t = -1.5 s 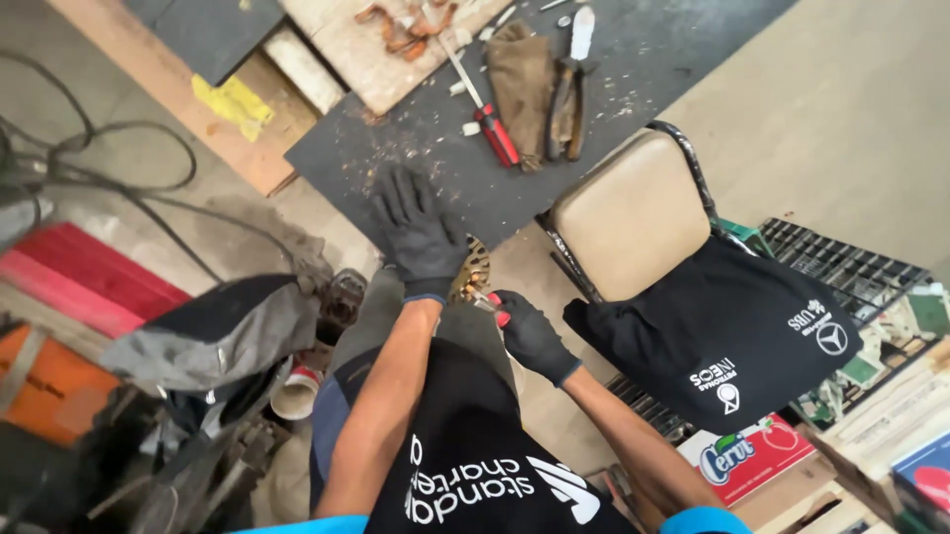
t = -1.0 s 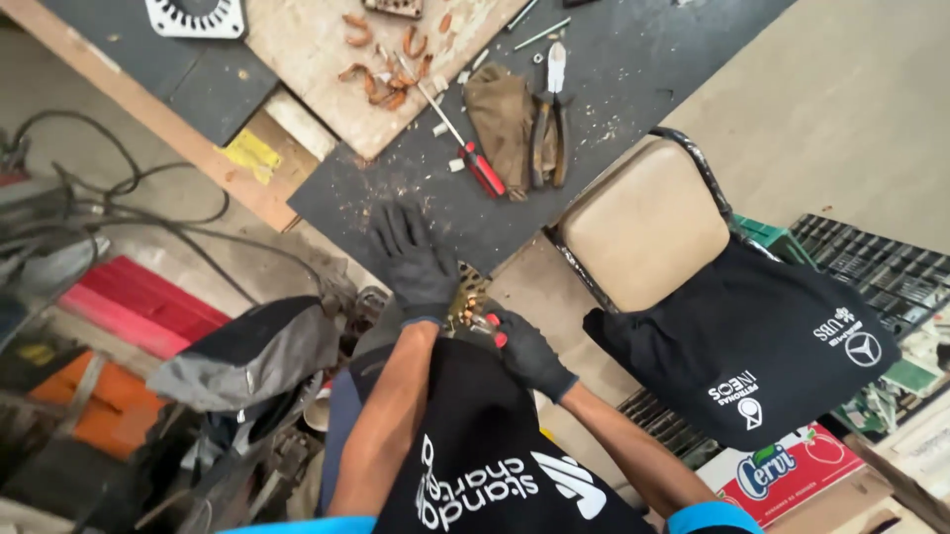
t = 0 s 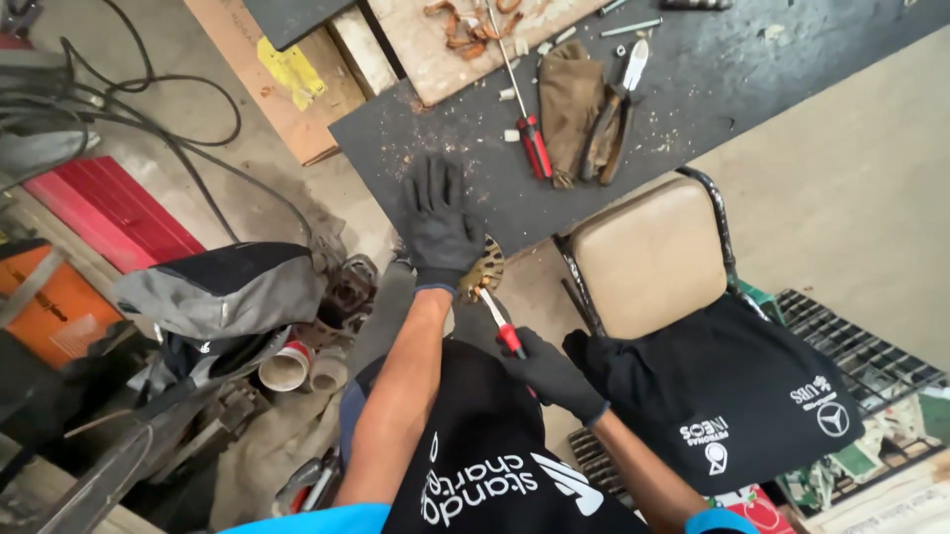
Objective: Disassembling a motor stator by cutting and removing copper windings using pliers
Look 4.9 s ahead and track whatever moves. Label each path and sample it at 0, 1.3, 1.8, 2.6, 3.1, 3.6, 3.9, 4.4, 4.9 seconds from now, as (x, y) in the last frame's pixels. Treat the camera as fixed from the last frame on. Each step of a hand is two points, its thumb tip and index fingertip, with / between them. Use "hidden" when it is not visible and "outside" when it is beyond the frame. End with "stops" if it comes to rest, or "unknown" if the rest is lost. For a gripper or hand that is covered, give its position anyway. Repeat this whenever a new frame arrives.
red-handled pliers: (505, 329) (505, 322) (499, 319) (484, 316) (480, 314) (478, 303) (473, 305) (522, 222) (480, 114)
left hand: (471, 220)/(455, 162) (472, 219)/(456, 160) (469, 221)/(457, 161) (471, 221)/(453, 166) (473, 222)/(456, 162) (470, 220)/(451, 158) (475, 215)/(453, 157) (469, 212)/(455, 153) (464, 201)/(452, 163)
right hand: (499, 357)/(505, 346) (495, 339)/(497, 327) (487, 342)/(497, 322) (476, 324)/(489, 329) (476, 317)/(492, 320) (481, 294)/(488, 301) (473, 289)/(482, 298) (503, 232)/(526, 213) (492, 179)/(459, 124)

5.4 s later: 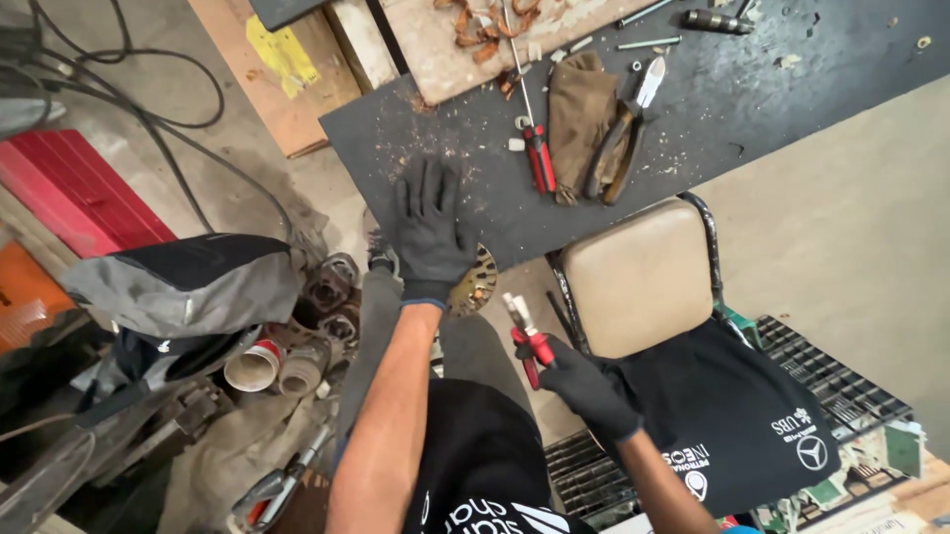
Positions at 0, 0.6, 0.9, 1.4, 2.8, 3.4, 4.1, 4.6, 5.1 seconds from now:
round slotted stator core: (473, 280) (473, 279) (475, 279) (477, 274) (476, 275) (472, 272) (436, 238) (403, 206) (414, 218)
red-handled pliers: (530, 338) (517, 316) (511, 314) (507, 311) (509, 339) (551, 362) (495, 319) (440, 342) (510, 387)
left hand: (463, 226)/(456, 165) (461, 222)/(452, 164) (463, 223)/(455, 159) (470, 219)/(457, 159) (471, 221)/(458, 161) (479, 221)/(471, 173) (453, 230)/(437, 195) (410, 205)/(404, 175) (403, 174)/(371, 171)
right hand: (540, 381)/(521, 338) (534, 331)/(530, 318) (528, 331)/(523, 315) (518, 322)/(515, 308) (505, 380)/(501, 377) (515, 379)/(516, 344) (450, 328)/(455, 306) (399, 349)/(407, 313) (480, 387)/(466, 366)

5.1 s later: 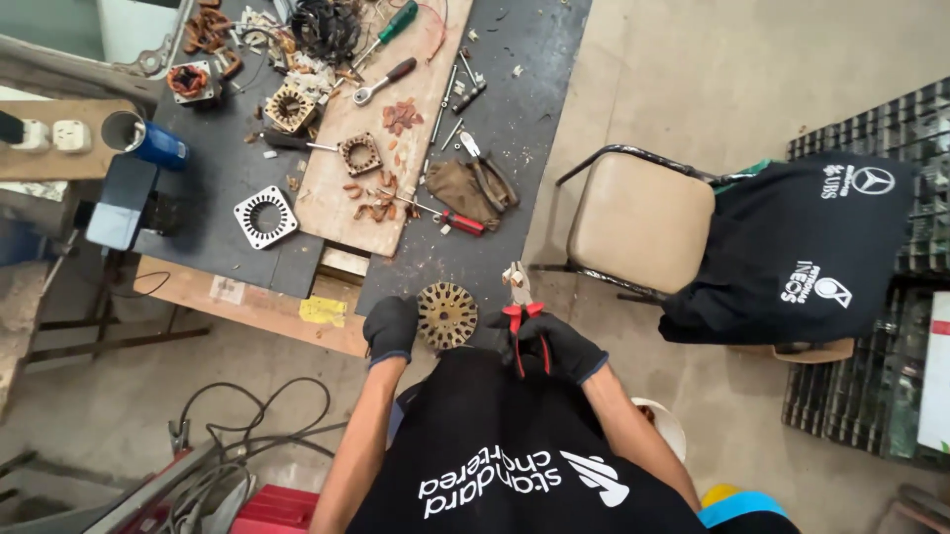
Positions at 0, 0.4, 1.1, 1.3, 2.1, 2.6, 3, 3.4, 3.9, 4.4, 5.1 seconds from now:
red-handled pliers: (522, 313) (507, 301) (444, 252) (433, 246) (428, 231) stops
bunch of copper winding pieces: (376, 199) (376, 199) (376, 199) (376, 199) (376, 199) (376, 199) (376, 199) (376, 199) (376, 199) (376, 199) (428, 253)
left hand: (413, 295)/(400, 310) (485, 282)/(473, 255) (394, 231)/(395, 222) (397, 238)/(400, 227) (417, 241)/(420, 241) (407, 250)/(416, 239) (410, 254)/(405, 242) (360, 216)/(347, 204) (370, 229)/(361, 206) (396, 246)/(396, 246) (376, 200)/(370, 191)
right hand: (518, 332)/(501, 330) (507, 327)/(492, 327) (451, 279)/(457, 240) (441, 279)/(451, 240) (413, 239)/(419, 239) (411, 250)/(414, 263) (412, 232)/(399, 243) (436, 227)/(408, 238) (395, 237)/(405, 225) (430, 243)/(431, 234) (448, 235)/(427, 234)

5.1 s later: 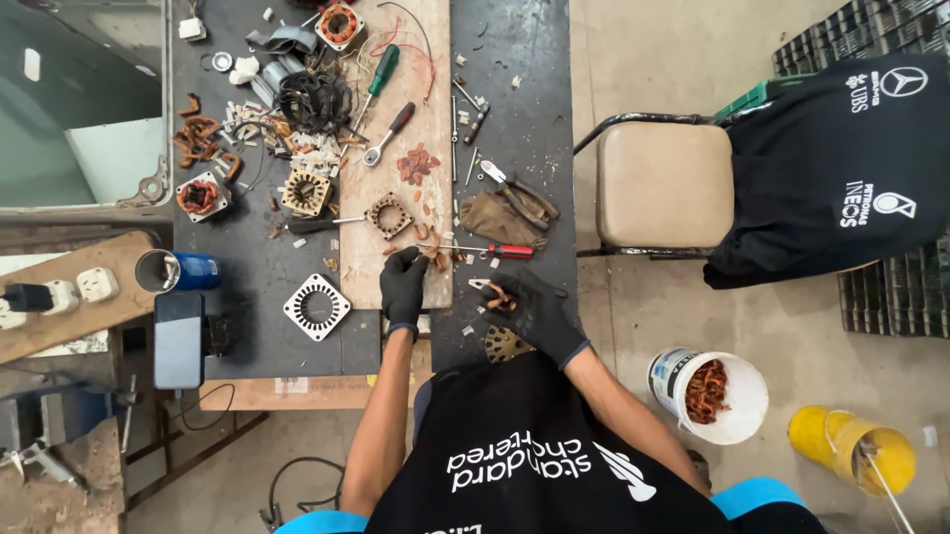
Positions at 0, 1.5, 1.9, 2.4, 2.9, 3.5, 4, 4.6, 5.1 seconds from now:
bunch of copper winding pieces: (500, 298) (490, 294) (500, 291) (493, 293) (487, 294) (504, 312) (514, 318) (512, 319) (494, 314)
left hand: (425, 257)/(415, 249) (476, 296)/(470, 285) (482, 295)/(480, 288) (489, 302)/(484, 296) (480, 295)/(473, 308) (492, 290)/(488, 294) (403, 264)/(398, 258) (451, 274)/(428, 250) (487, 312)/(463, 285)
right hand: (515, 275)/(493, 279) (480, 301)/(479, 292) (487, 293)/(493, 270) (487, 295)/(484, 282) (486, 294)/(488, 279) (501, 294)/(495, 291) (512, 285)/(495, 295) (507, 286)/(492, 297) (493, 278)/(473, 293)

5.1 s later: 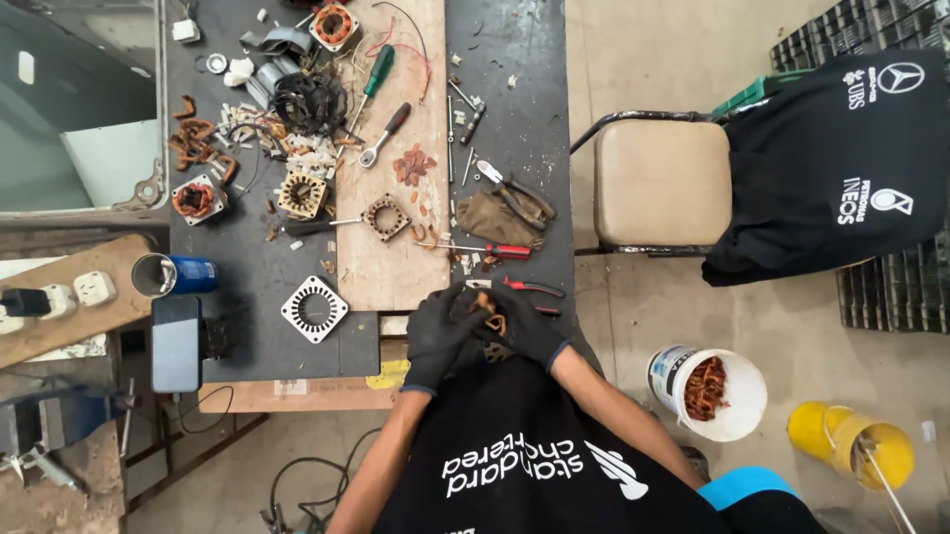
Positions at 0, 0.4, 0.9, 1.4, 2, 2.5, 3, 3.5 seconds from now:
bunch of copper winding pieces: (491, 314) (499, 311) (501, 307) (530, 313) (521, 319) (514, 307) (534, 308) (511, 285)
left hand: (485, 313)/(460, 285) (428, 232)/(421, 227) (502, 312)/(509, 291) (459, 275)/(464, 257) (461, 263)/(453, 264) (500, 292)/(493, 284) (483, 255)/(482, 246) (509, 280)/(510, 255)
right hand: (491, 278)/(471, 294) (508, 283)/(489, 292) (505, 273)/(483, 282) (529, 285)/(512, 293) (526, 295)/(512, 304) (531, 272)/(508, 273) (554, 279)/(531, 280) (521, 260)/(502, 255)

